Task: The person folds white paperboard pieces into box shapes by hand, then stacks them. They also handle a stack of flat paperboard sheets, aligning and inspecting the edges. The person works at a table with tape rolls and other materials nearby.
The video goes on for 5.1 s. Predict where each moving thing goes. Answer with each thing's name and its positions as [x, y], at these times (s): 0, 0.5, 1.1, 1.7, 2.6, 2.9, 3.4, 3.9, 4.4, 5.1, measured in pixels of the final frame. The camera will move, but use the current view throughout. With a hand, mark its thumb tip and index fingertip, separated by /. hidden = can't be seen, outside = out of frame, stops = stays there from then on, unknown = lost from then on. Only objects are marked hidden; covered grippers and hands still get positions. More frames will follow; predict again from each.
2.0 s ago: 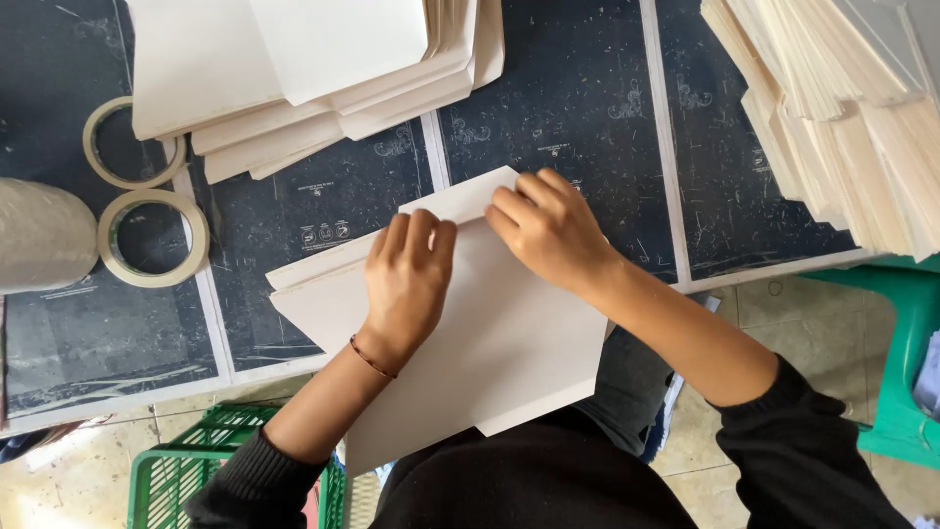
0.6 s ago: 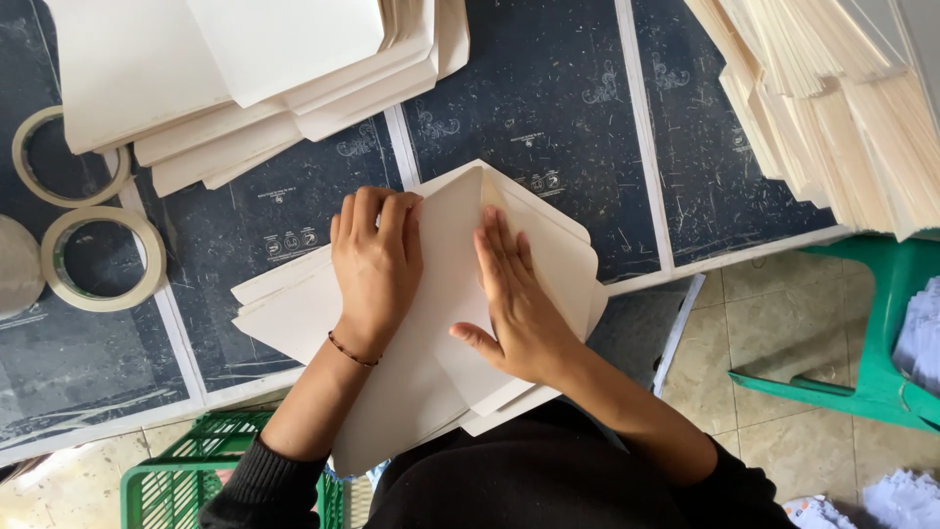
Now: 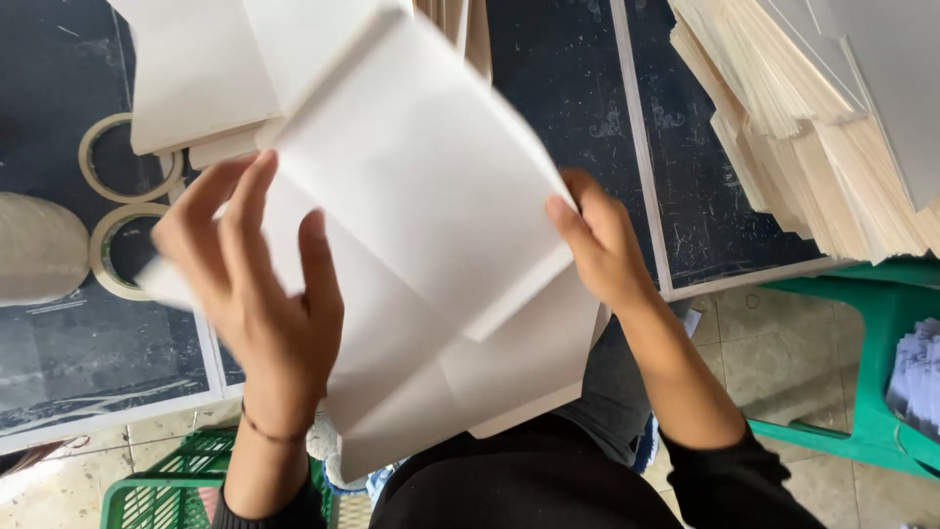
white die-cut paperboard sheet: [389, 235] [250, 70] [250, 70] [250, 70] [250, 70] [250, 70] [250, 70] [250, 70] hidden hidden
white die-cut paperboard sheet: [492, 375] [450, 330] [462, 329] [455, 325] [467, 319] [460, 315] [450, 323] [429, 288] [246, 82] [239, 83]
white die-cut paperboard sheet: hidden hidden hidden hidden hidden hidden hidden [520, 394] [520, 394] [454, 343]
left hand: [300, 201]/[267, 156] [427, 243]/[431, 231] [433, 243]/[434, 227] [437, 231]/[439, 233] [441, 227]/[443, 230] [440, 225]/[441, 229] [439, 228]/[439, 230] [371, 197]/[378, 186] [465, 297]/[474, 288] [424, 264]/[426, 238]
right hand: [554, 201]/[537, 192] [469, 192]/[457, 176] [492, 232]/[480, 212] [489, 217]/[491, 228] [572, 261]/[593, 232] [568, 268]/[573, 251] [478, 315]/[489, 245] [562, 283]/[548, 273] [451, 13]/outside [498, 248]/[489, 226]

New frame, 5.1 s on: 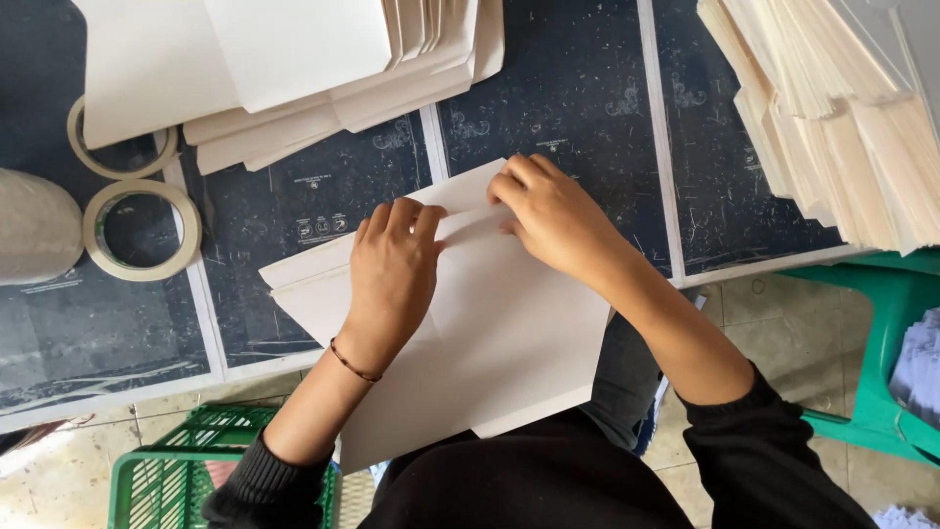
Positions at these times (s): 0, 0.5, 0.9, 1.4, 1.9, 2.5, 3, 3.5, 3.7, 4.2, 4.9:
white die-cut paperboard sheet: [463, 326] [467, 327] [466, 335] [475, 347] [468, 293] [455, 295] [430, 262] [243, 21] [233, 52] stops
white die-cut paperboard sheet: hidden hidden hidden hidden hidden hidden [462, 301] [462, 301] [462, 301] [461, 312] [462, 320]
left hand: [432, 245]/[434, 217] [431, 238]/[434, 214] [441, 240]/[443, 236] [475, 252]/[467, 240] [436, 192]/[431, 197] [434, 198]/[434, 199] [344, 161]/[348, 157] [420, 237]/[431, 223] [426, 220]/[419, 187] [428, 212]/[426, 203] [439, 219]/[442, 227]
right hand: [509, 229]/[500, 205] [509, 227]/[506, 207] [507, 213]/[511, 223] [529, 258]/[512, 250] [567, 228]/[602, 213] [480, 286]/[507, 198] [565, 233]/[559, 225] outside [479, 183]/[453, 138] [499, 196]/[494, 185] [491, 198]/[492, 204]

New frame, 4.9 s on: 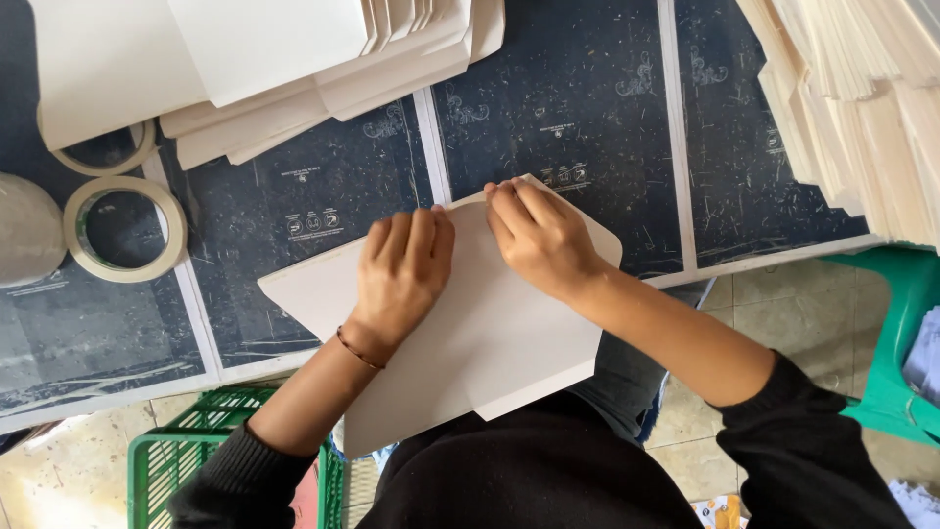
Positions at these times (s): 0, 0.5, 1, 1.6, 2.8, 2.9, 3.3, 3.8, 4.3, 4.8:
white die-cut paperboard sheet: [458, 323] [463, 325] [468, 281] [447, 287] [166, 30] stops
white die-cut paperboard sheet: hidden hidden hidden hidden [460, 330] [460, 330] [467, 324] [482, 324] [466, 261] [449, 254]
left hand: [434, 214]/[437, 222] [455, 221]/[449, 208] [432, 169]/[425, 180] [429, 174]/[429, 178] [444, 259]/[444, 224] [449, 256]/[459, 228] [448, 233]/[452, 230] [475, 284]/[469, 253] [425, 145]/[424, 147] [416, 150]/[419, 150]
right hand: [489, 190]/[491, 196] [533, 242]/[501, 221] [568, 210]/[601, 187] [476, 315]/[497, 193] [474, 144]/[451, 99] [511, 216]/[497, 196] [514, 210]/[514, 215] [518, 272]/[513, 249] [585, 202]/[612, 169] [489, 229]/[509, 161]

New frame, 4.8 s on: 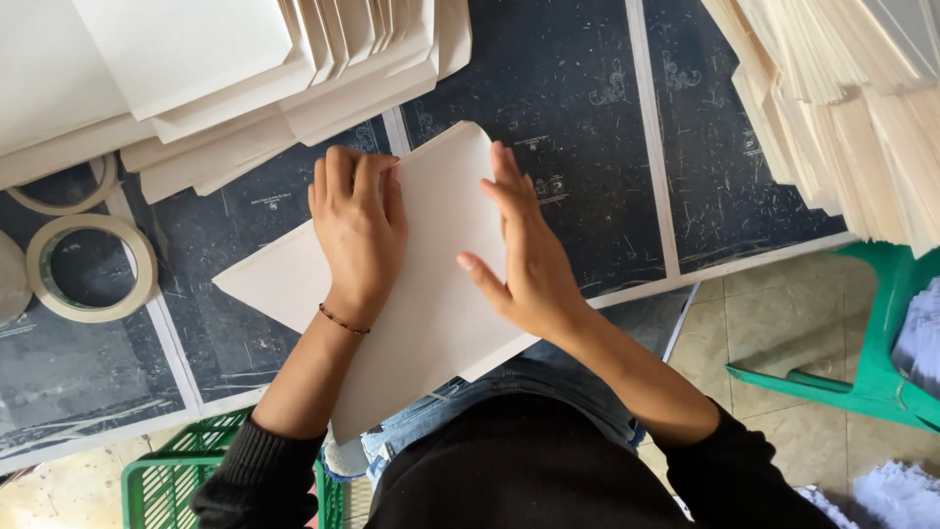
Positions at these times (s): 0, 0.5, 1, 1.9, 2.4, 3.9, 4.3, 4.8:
white die-cut paperboard sheet: [423, 279] [403, 278] outside outside outside [276, 32] [353, 52] [289, 65]
stack of folded paperboard sheets: [228, 96] [228, 96] [228, 96] outside outside outside outside outside
left hand: [388, 171]/[391, 171] [363, 166]/[366, 162] outside outside outside [234, 124]/outside [226, 45]/outside [144, 117]/outside
right hand: [464, 251]/[480, 183] [482, 262]/[522, 144] outside outside outside [570, 54]/outside [576, 33]/outside [634, 92]/outside

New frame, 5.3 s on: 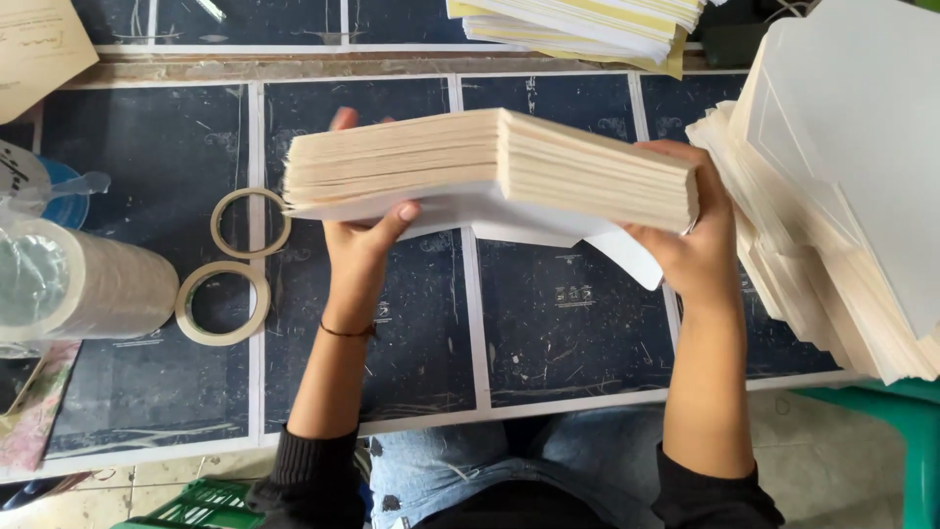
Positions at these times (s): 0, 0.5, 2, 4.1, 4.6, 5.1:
white die-cut paperboard sheet: [492, 210] [495, 200] [166, 70] hidden hidden hidden
stack of folded paperboard sheets: [492, 169] [494, 163] [157, 84] [510, 139] stops
bundle of flat paperboard sheets: [852, 147] [852, 147] [852, 147] [852, 147] [859, 204] [855, 151]
left hand: [423, 210]/[343, 115] [311, 126]/[311, 71] [147, 86]/[179, 105] unknown
right hand: [609, 207]/[647, 146] [619, 200]/[658, 155] [592, 273]/[583, 269] [747, 226]/[850, 182] [794, 204]/[847, 171] [851, 196]/[886, 187]

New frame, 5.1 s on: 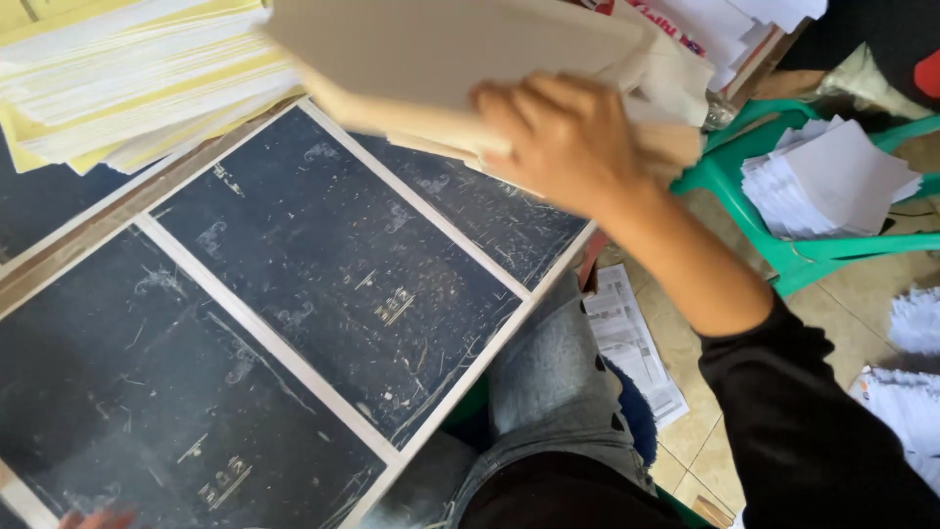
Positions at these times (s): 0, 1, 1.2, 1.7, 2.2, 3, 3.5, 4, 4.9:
bundle of flat paperboard sheets: [470, 73] [418, 330] [400, 338] [432, 328] [406, 368] [329, 367] [341, 335] [341, 376] [310, 390]
left hand: [143, 524]/[122, 471] [345, 370]/[291, 374] [326, 354]/[303, 357] [346, 449]/[295, 405] [283, 485]/[166, 425] [303, 480]/outside [329, 454]/[59, 412] [295, 498]/outside [288, 448]/[136, 419]
right hand: [470, 121]/[476, 103] [469, 278]/[499, 241] [452, 303]/[480, 256] [530, 277]/[541, 201] [548, 219]/[534, 162] [480, 328]/[427, 192] [493, 297]/[454, 199] [473, 305]/[444, 222] [429, 412]/[369, 244]

